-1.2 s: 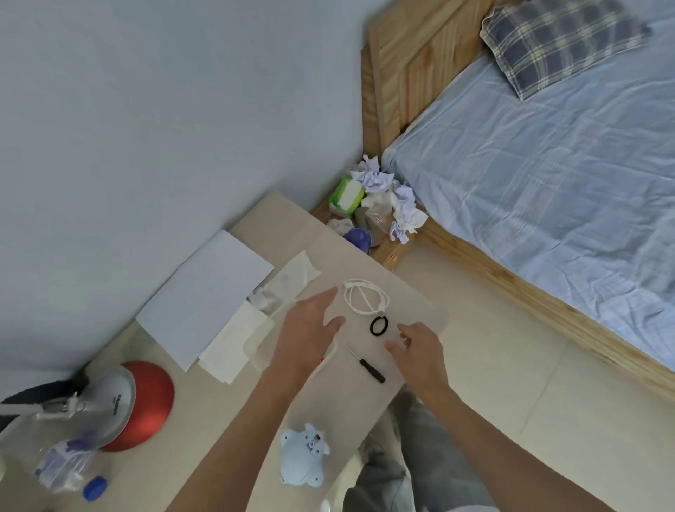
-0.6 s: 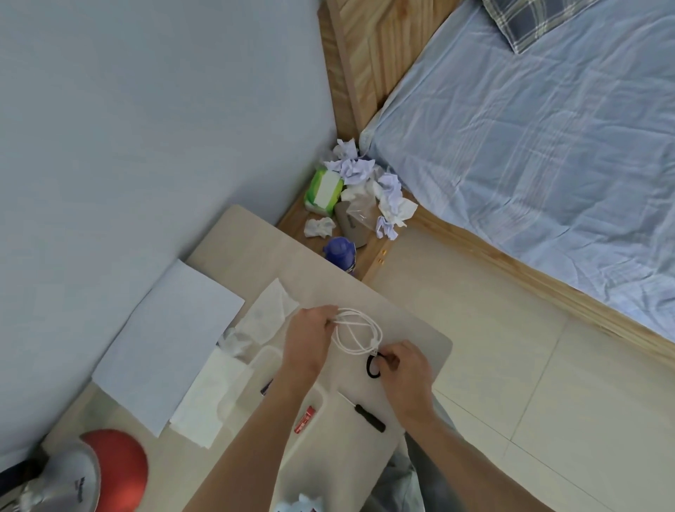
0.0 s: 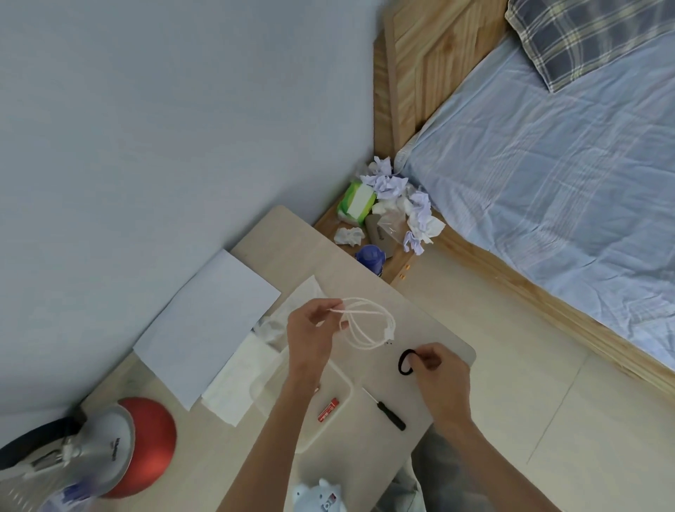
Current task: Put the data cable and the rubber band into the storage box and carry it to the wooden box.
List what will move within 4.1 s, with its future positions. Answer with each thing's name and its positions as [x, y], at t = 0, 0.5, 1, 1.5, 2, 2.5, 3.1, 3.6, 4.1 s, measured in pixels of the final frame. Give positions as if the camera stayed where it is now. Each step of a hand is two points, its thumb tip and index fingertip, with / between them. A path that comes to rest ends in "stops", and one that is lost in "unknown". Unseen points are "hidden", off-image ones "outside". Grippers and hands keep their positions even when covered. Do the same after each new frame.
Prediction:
white coiled data cable: [366, 323] [286, 381] [275, 407] [295, 392] [289, 395] [289, 395] [280, 398] [227, 449] outside
black rubber band: [407, 362] [343, 377] [317, 390] [314, 388] [314, 388] [314, 388] [310, 390] [265, 447] outside
clear plastic storage box: [303, 397] [303, 397] [303, 397] [303, 397] [303, 397] [302, 393] [292, 398] [242, 454] outside
black-handled screwdriver: [386, 411] [386, 411] [386, 411] [386, 411] [386, 411] [382, 406] [380, 395] [353, 401] [393, 458]
left hand: [339, 312]/[341, 303] [247, 393]/[247, 385] [246, 431]/[241, 423] [288, 421]/[278, 415] [273, 435]/[247, 424] [298, 425]/[265, 397] [286, 435]/[246, 393] [256, 503]/[176, 444] outside
right hand: [413, 358]/[413, 356] [352, 363]/[352, 361] [331, 373]/[327, 372] [346, 373]/[347, 367] [402, 388]/[403, 384] [383, 403]/[381, 394] [382, 387]/[382, 368] [354, 388]/[344, 366] [391, 415]/[355, 380]

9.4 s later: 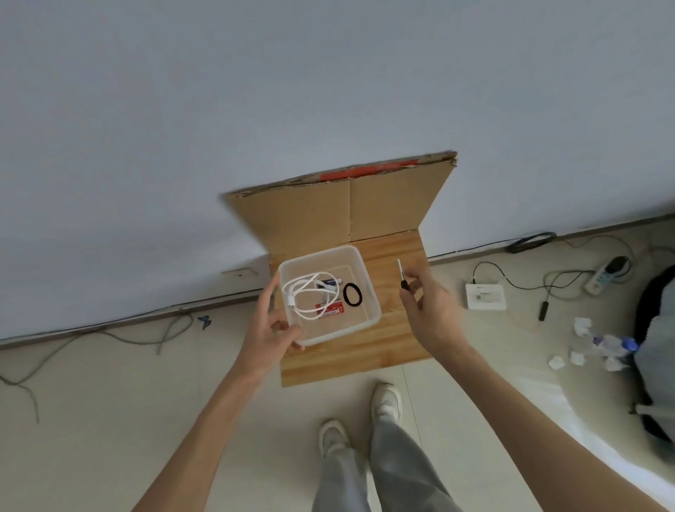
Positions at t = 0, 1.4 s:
black-handled screwdriver: [405, 284] [384, 301]
left hand: [303, 335]/[280, 277] [318, 325]/[299, 291]
right hand: [407, 288]/[406, 272] [383, 310]/[390, 300]

